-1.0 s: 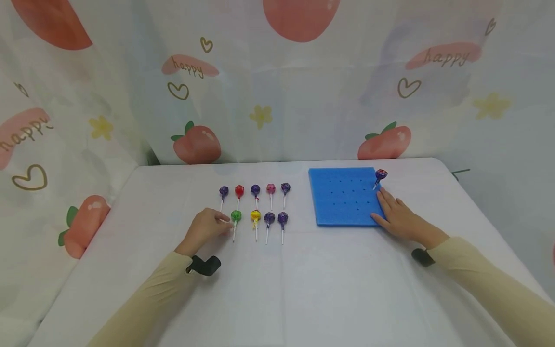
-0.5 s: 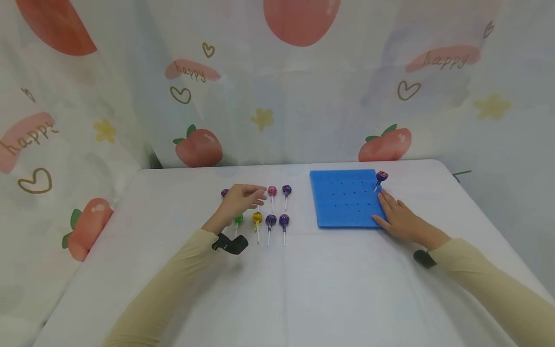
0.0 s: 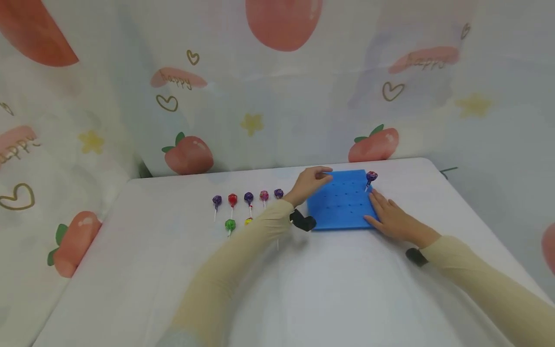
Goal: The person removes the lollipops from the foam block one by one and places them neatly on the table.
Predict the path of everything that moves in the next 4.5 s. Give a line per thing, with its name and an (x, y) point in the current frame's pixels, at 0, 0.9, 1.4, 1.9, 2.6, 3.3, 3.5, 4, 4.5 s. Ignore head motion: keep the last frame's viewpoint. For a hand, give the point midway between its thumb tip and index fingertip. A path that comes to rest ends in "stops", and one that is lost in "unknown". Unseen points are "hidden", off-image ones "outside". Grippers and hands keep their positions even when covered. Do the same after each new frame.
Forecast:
purple lollipop: (370, 179) (371, 180) (368, 178) (347, 159) (263, 183) (209, 223) (209, 228) stops
left hand: (341, 175) (377, 181) (379, 180) (358, 162) (276, 190) (222, 226) (221, 231) stops

